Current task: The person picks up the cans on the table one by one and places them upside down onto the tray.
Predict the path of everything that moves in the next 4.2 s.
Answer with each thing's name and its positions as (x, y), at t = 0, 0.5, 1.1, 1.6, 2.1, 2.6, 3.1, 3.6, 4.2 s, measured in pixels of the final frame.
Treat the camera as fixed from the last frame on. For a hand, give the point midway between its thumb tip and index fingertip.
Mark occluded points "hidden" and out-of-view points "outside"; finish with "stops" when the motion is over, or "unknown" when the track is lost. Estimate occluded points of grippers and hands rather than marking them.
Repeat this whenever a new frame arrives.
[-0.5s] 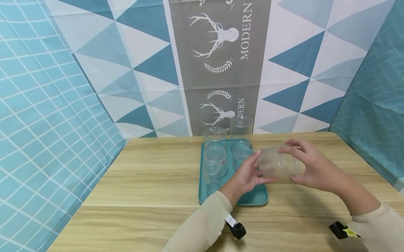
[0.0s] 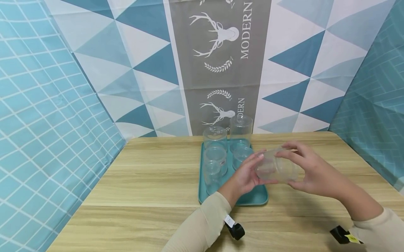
clear plastic can: (278, 167) (275, 168) (272, 170) (274, 171) (263, 166) (254, 163) (250, 163) (250, 170) (250, 178)
left hand: (264, 153) (262, 155) (259, 155) (262, 153) (254, 149) (247, 146) (245, 148) (252, 161) (255, 178)
right hand: (279, 169) (294, 150) (286, 154) unknown

